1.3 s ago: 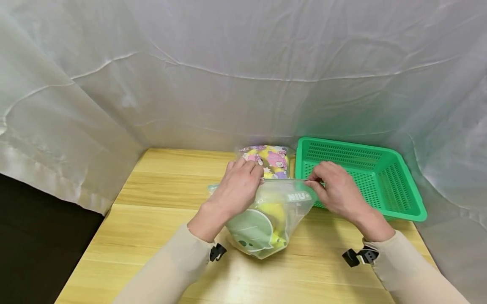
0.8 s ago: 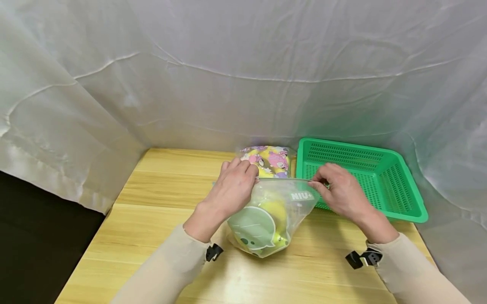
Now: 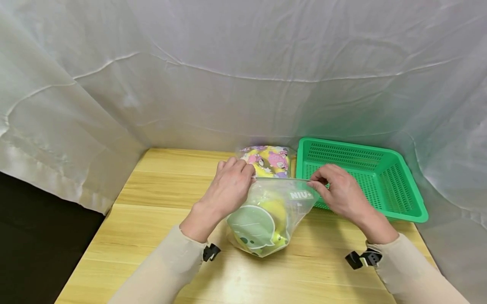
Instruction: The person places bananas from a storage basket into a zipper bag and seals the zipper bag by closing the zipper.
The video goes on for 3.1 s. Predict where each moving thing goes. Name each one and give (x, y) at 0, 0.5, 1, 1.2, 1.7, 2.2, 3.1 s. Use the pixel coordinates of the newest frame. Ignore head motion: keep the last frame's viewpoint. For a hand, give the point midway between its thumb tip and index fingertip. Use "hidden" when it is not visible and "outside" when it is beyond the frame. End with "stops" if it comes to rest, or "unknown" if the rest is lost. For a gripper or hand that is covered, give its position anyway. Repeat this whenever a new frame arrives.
clear zipper bag with green cartoon print, holding bananas: (265, 215) (265, 213) (264, 212) (263, 212) (263, 211) (254, 208) hidden
left hand: (254, 177) (249, 177) (239, 176) (234, 175) (227, 176) (208, 172) unknown

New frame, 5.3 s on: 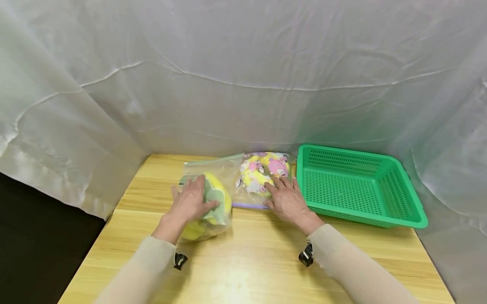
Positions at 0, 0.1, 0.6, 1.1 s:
clear zipper bag with green cartoon print, holding bananas: (209, 198) (212, 200) (198, 191) hidden
left hand: (209, 189) (216, 197) (196, 196) unknown

